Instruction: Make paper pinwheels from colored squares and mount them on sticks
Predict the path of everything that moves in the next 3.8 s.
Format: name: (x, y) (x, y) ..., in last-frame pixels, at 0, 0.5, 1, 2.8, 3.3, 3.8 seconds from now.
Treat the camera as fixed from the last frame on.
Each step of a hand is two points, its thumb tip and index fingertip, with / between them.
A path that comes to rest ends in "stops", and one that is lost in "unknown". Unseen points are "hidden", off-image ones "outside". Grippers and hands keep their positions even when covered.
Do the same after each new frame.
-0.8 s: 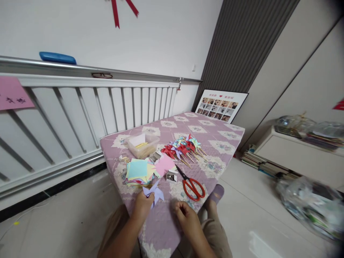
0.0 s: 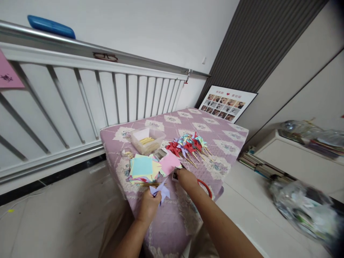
lavender paper pinwheel: (161, 191) (160, 190) (156, 189) (164, 219) (173, 232) (175, 234)
small metal pin: hidden hidden (172, 198) (181, 231) (186, 234) (182, 236)
left hand: (159, 191)/(161, 193) (158, 191)/(160, 194) (155, 190)/(157, 191) (168, 220)/(166, 224) (175, 228)/(174, 229) (181, 232)/(179, 234)
right hand: (175, 177)/(176, 174) (176, 175)/(176, 177) (174, 198)/(173, 203) (182, 232)/(183, 237) (188, 236)/(186, 240) (185, 239)/(182, 244)

